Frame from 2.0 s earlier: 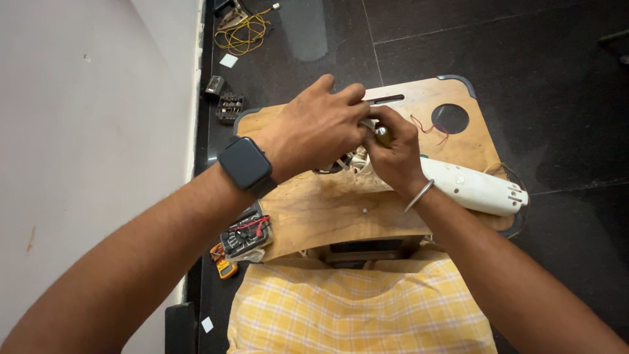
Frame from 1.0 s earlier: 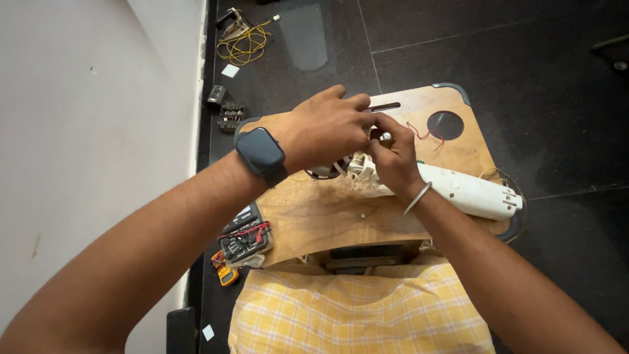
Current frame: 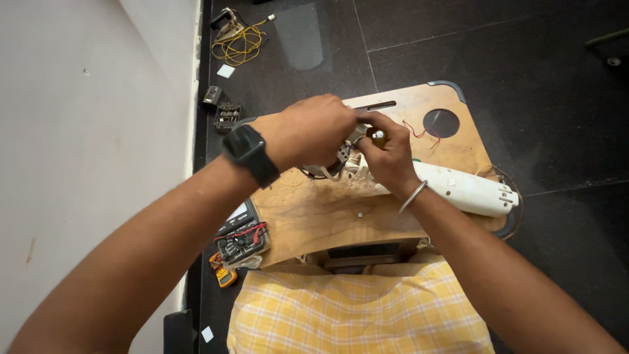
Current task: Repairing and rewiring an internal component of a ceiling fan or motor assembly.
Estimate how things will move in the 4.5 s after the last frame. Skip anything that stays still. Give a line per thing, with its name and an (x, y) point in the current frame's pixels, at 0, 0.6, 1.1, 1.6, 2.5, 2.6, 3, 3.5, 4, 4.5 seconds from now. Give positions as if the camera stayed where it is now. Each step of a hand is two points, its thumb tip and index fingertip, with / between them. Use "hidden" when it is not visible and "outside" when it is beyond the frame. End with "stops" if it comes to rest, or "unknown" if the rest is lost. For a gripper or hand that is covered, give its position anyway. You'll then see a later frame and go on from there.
yellow tester screwdriver: (378, 138) (379, 136) (362, 142) (370, 173) (323, 185) (324, 184) (325, 181) stops
white box capacitor with terminal block: (360, 131) (356, 125) (350, 116) (357, 108) stops
left hand: (328, 144)/(336, 139) (335, 133)/(339, 128) (339, 126)/(350, 94) (344, 122)/(360, 92) stops
right hand: (362, 139)/(354, 119) (360, 137)/(351, 107) (345, 154)/(346, 91) (341, 196)/(355, 180) (321, 198)/(314, 187) (325, 194)/(317, 184) (324, 192)/(319, 186) (319, 189)/(315, 182) stops

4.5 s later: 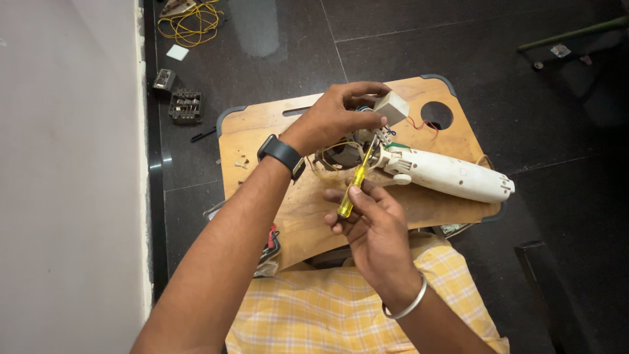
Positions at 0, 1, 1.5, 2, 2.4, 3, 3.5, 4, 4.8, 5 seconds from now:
right hand: (357, 188)/(348, 183) (355, 184)/(343, 179) (353, 184)/(341, 179) (351, 174)/(340, 171) (359, 166)/(342, 169) (353, 165)/(342, 171) (359, 166)/(341, 172) (364, 170)/(342, 170) (359, 168)/(349, 173) (362, 167)/(351, 174)

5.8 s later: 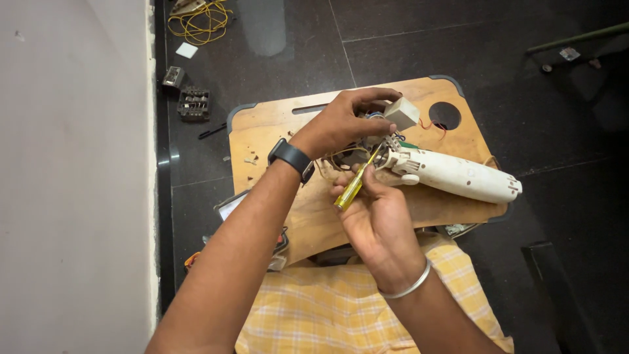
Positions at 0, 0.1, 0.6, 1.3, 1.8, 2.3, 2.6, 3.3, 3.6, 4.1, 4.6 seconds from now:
yellow tester screwdriver: (359, 178) (359, 178) (363, 186) (368, 184) (363, 182) (369, 178) (368, 177) (367, 182) (376, 168) (377, 170) (433, 125)
right hand: (372, 163)/(359, 166) (371, 166)/(356, 166) (379, 174)/(360, 176) (380, 168)/(365, 174) (377, 162)/(361, 169) (381, 164)/(367, 171) (379, 168)/(365, 168) (381, 159)/(373, 160) (386, 158)/(367, 160) (390, 165)/(374, 166) (406, 130)/(416, 95)

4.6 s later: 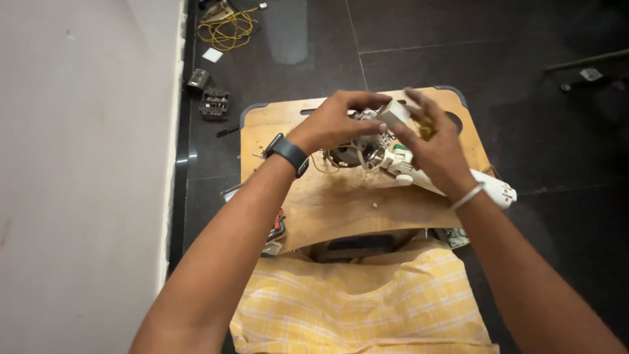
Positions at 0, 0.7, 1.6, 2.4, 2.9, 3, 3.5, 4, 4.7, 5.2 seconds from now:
yellow tester screwdriver: (425, 124) (417, 117) (413, 119) (414, 115) (417, 118) (414, 126) (413, 124) (413, 124) (413, 118) (411, 119)
thin yellow motor wire: (342, 148) (352, 146) hidden hidden (354, 130) (355, 135) (351, 131) hidden hidden hidden
left hand: (384, 129)/(389, 98) (332, 146)/(339, 135) (382, 142)/(384, 136) (391, 143)/(390, 130) (400, 157)/(394, 148) (400, 163)/(395, 154) (398, 164)/(395, 153) (384, 159)/(389, 147) (375, 143)/(381, 135) (379, 138)/(383, 126)
right hand: (396, 127)/(410, 95) (391, 117)/(391, 99) (389, 119)/(388, 99) (389, 115)/(389, 97) (392, 120)/(391, 100) (389, 123)/(391, 104) (388, 123)/(386, 104) (390, 125)/(385, 104) stops

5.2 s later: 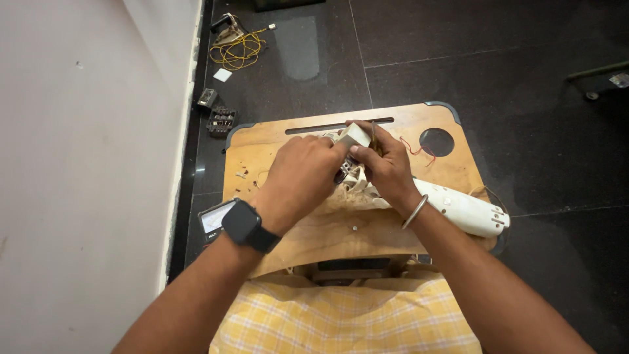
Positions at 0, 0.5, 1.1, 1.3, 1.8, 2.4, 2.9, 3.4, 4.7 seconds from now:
yellow tester screwdriver: (374, 143) (374, 143) (372, 144) (375, 142) (367, 200) (323, 207) stops
left hand: (335, 163)/(339, 152) (337, 164)/(340, 160) (343, 152)/(348, 145) (332, 160)/(340, 157) (340, 149)/(350, 150) stops
right hand: (355, 148)/(348, 126) (356, 147)/(350, 126) (354, 145)/(350, 125) (362, 150)/(352, 135) (360, 203)/(361, 187) (328, 202)/(318, 196) (329, 203)/(316, 191) (327, 199)/(313, 191) (334, 192)/(317, 190)

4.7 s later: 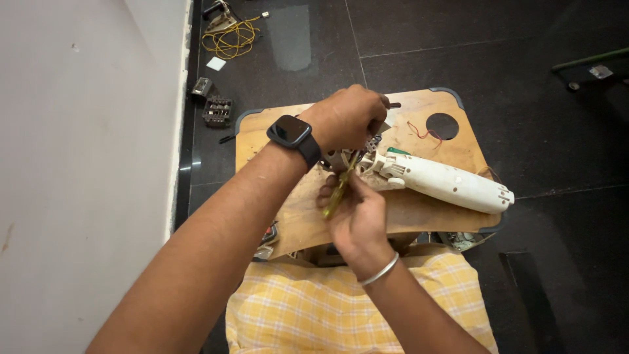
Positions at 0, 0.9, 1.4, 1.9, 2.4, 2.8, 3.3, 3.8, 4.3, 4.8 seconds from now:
right hand: (355, 171)/(340, 170) (351, 172)/(338, 167) (352, 172)/(338, 167) (347, 167)/(339, 162) (348, 166)/(341, 161) (344, 164)/(347, 153) (352, 166)/(342, 161) (361, 172)/(354, 174) (357, 179)/(345, 177) (348, 179)/(349, 182)

